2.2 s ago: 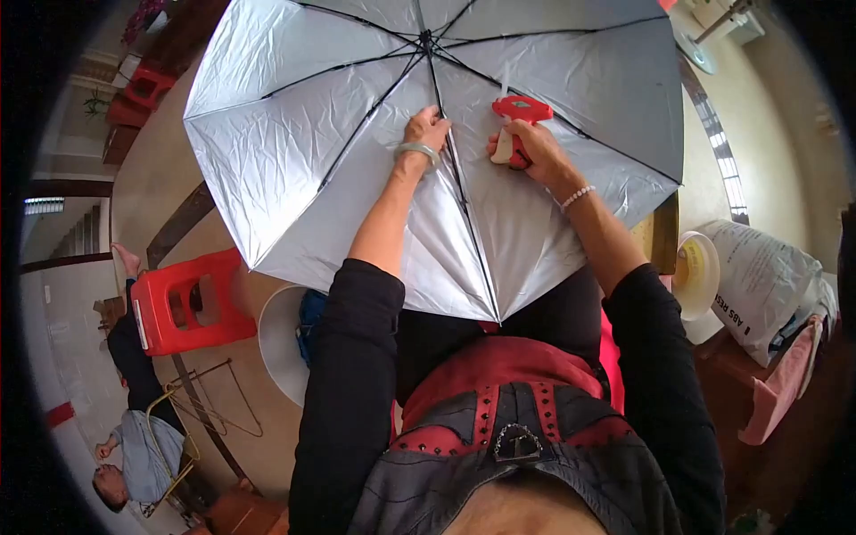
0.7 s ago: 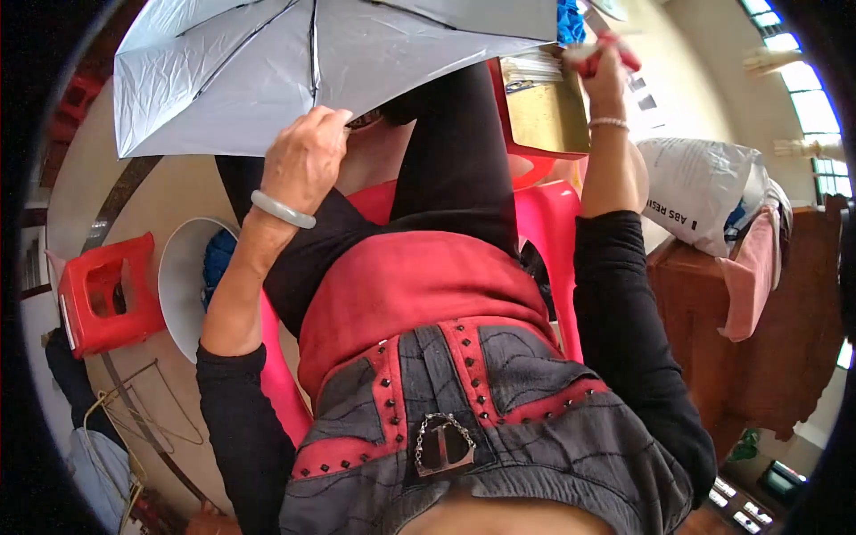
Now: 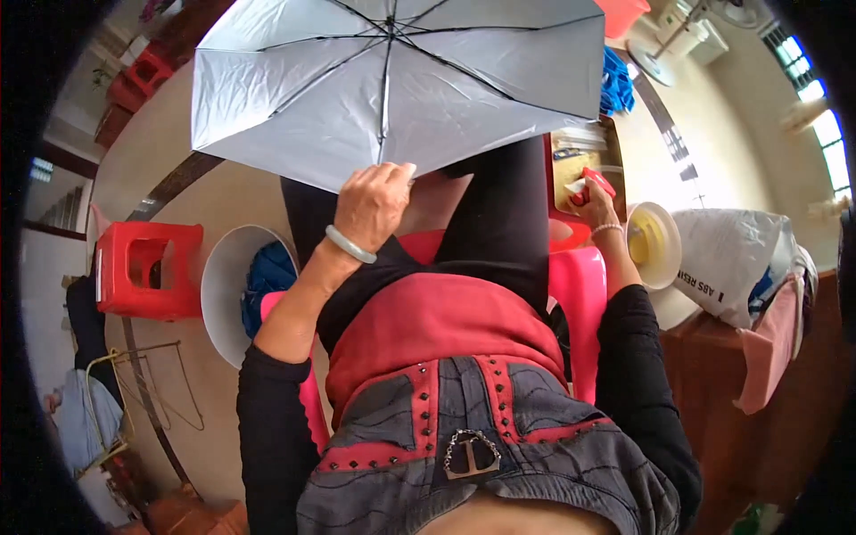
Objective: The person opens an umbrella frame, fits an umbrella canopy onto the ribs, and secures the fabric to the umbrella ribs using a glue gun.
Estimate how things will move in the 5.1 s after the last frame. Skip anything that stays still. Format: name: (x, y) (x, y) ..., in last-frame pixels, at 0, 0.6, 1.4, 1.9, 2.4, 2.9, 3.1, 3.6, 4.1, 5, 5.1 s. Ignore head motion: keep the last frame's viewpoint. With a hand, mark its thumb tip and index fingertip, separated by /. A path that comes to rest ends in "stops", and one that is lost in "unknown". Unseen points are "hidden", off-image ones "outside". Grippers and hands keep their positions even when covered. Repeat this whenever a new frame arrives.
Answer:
blue and silver folding umbrella: (395, 74) (436, 91) (465, 147) (500, 134) (512, 120) (582, 62) (537, 66) (540, 94) (590, 107) (725, 169) (725, 169)
red glue gun: (590, 186) (600, 229) hidden hidden hidden (626, 289) stops
left hand: (404, 184)/(408, 167) (442, 219)/(447, 206) (444, 324)/(434, 318) (504, 310)/(497, 305) (488, 270)/(496, 269) (408, 235)/(431, 237) (445, 283)/(451, 284) (433, 319)/(433, 324) (425, 317)/(423, 320) (541, 342)/(529, 342) (542, 342)/(530, 343)
right hand: (583, 177)/(582, 179) (590, 238)/(598, 238) (605, 140)/(612, 130) (482, 10)/(482, 18) (516, 33)/(505, 31) (487, 107)/(475, 94) (460, 140)/(447, 120) (507, 90)/(518, 70) (559, 71)/(536, 65) (750, 195)/(742, 177) (750, 194)/(742, 179)

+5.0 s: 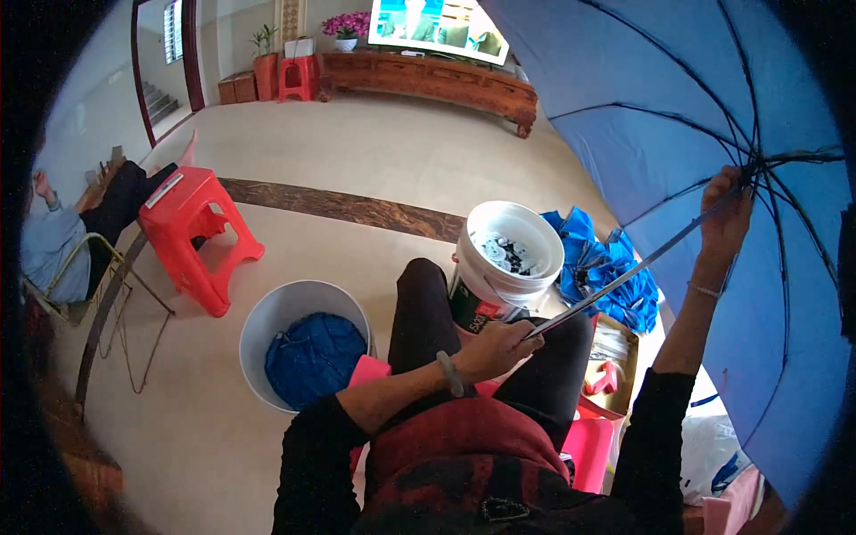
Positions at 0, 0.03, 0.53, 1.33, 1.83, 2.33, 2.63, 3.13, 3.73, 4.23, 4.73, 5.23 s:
blue and silver folding umbrella: (722, 167) (722, 167) (708, 166) (507, 86) (512, 122) (446, 182) (432, 195) (393, 182) (429, 205) (439, 216) (424, 211) (401, 220)
left hand: (540, 341)/(528, 342) (541, 341)/(529, 342) (559, 340)/(555, 341) (491, 234)/(496, 241) (497, 236)/(469, 199) (400, 263)/(405, 224) (410, 237)/(416, 230) (388, 222)/(378, 214) (447, 252)/(438, 217) (424, 164)/(398, 144) (448, 225)/(435, 204) (429, 253)/(420, 233)
right hand: (748, 192)/(739, 175) (748, 191)/(740, 176) (735, 173)/(726, 174) (494, 135)/(479, 151) (502, 183)/(491, 193) (437, 275)/(433, 289) (431, 280)/(437, 302) (415, 303)/(413, 273) (446, 191)/(437, 184) (455, 200)/(441, 191) (426, 249)/(434, 220) (419, 291)/(430, 253)

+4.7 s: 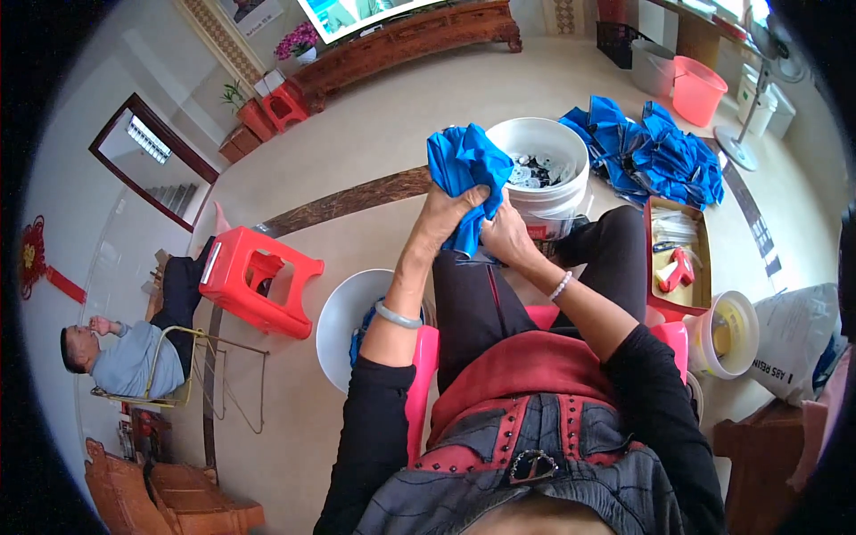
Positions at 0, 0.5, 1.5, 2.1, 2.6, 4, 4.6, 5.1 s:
blue and silver folding umbrella: (468, 174) (445, 182) (410, 215) (381, 221) (391, 220) (490, 158) (480, 249) (509, 249)
left hand: (489, 188)/(480, 166) (472, 216)/(466, 196) (402, 203)/(411, 199) (378, 210)/(385, 205) (392, 207)/(395, 205) (506, 181)/(508, 157) (492, 263)/(494, 252) (512, 282)/(497, 267)
right hand: (472, 213)/(482, 183) (464, 255)/(475, 217) outside (475, 257)/(472, 239) (466, 267)/(462, 251) (452, 96)/(454, 82) (475, 192)/(484, 178) (482, 264)/(480, 267)

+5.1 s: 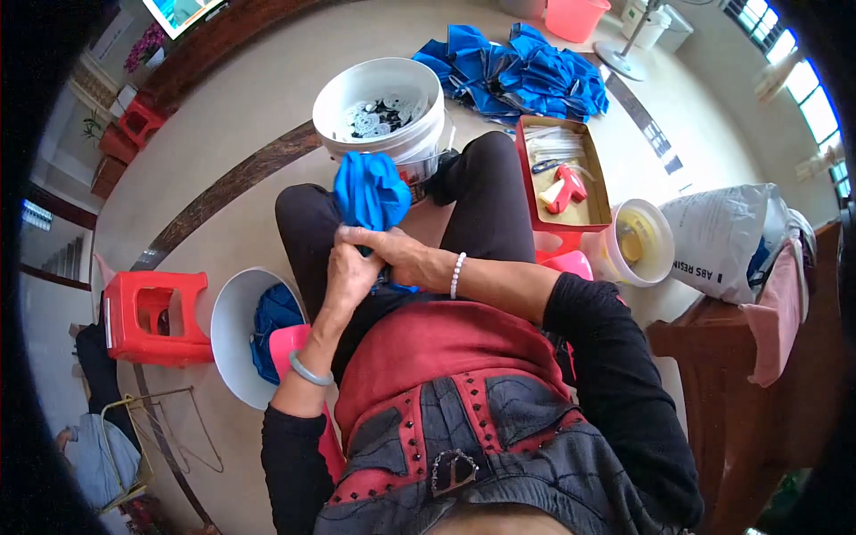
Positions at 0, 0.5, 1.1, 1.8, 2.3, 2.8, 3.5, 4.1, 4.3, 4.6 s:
blue and silver folding umbrella: (372, 207) (510, 31) hidden hidden hidden hidden hidden hidden hidden hidden
blue and silver folding umbrella: (274, 325) (274, 325) (274, 325) (274, 325) (274, 325) (281, 339) (156, 288) (225, 281) (223, 288) (220, 301)
left hand: (384, 242)/(365, 230) (400, 236)/(397, 217) (417, 241)/(418, 231) (261, 311)/(267, 315) (311, 330)/(309, 330) (274, 328)/(280, 338) (73, 271)/(80, 245) (158, 298)/(116, 274) (160, 295)/(125, 268) (164, 280)/(174, 245)
right hand: (345, 234)/(347, 235) (512, 68)/(524, 28) (487, 136)/(498, 122) (501, 130)/(529, 111) (508, 133)/(531, 115) (505, 133)/(535, 115) (474, 149)/(487, 131) (361, 185)/(368, 185) (365, 206)/(370, 216) (371, 229)/(369, 228)

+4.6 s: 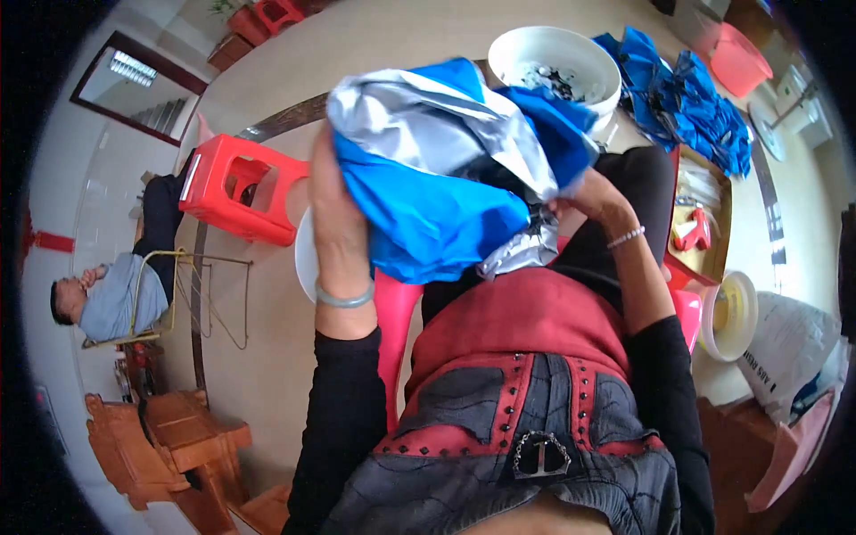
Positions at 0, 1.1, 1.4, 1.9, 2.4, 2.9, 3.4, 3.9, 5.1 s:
blue and silver folding umbrella: (455, 167) (496, 180) (461, 116) (588, 34) (582, 16) outside hidden hidden outside
left hand: (344, 128)/(364, 101) (444, 192)/(452, 168) (402, 116)/(420, 88) (540, 164)/(552, 170) (550, 152)/(564, 158) (591, 154)/(611, 152) (573, 191)/(591, 174) (594, 192)/(606, 179) (345, 41)/(333, 49)
right hand: (543, 182)/(538, 181) (690, 100)/(697, 110) (551, 138)/(552, 136) (550, 64)/(548, 72) (554, 11)/(552, 20) outside outside outside outside

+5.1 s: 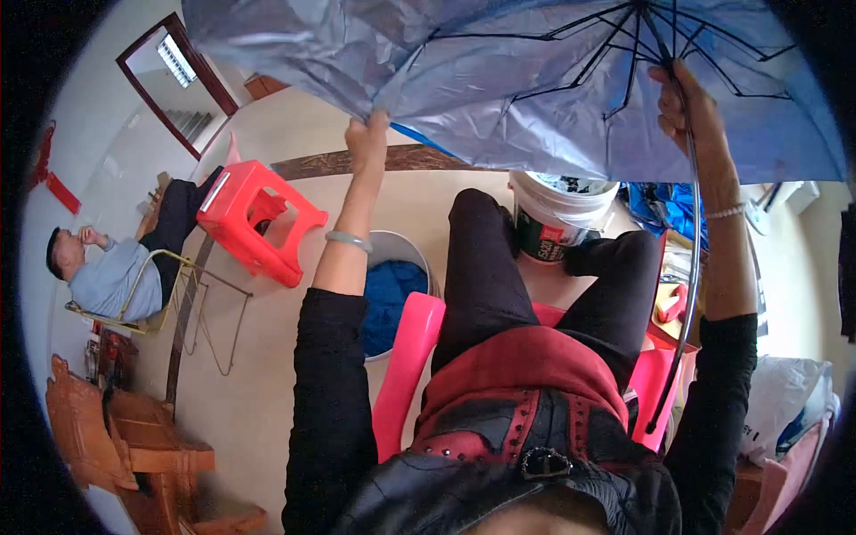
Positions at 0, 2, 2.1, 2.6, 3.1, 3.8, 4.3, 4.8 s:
blue and silver folding umbrella: (548, 80) (583, 90) (576, 80) (561, 72) (551, 74) (648, 28) (686, 58) (684, 48)
left hand: (382, 111)/(370, 116) (486, 11)/outside (455, 11)/(444, 3) (400, 13)/(415, 14) (351, 23)/(367, 22) (569, 242)/(582, 243) (591, 286)/(605, 282) (644, 255)/(660, 247)
right hand: (672, 63)/(649, 73) outside outside (589, 85)/(593, 90) (581, 128)/(570, 131) (642, 32)/(628, 34) (687, 28)/(667, 32) (680, 51)/(675, 36)

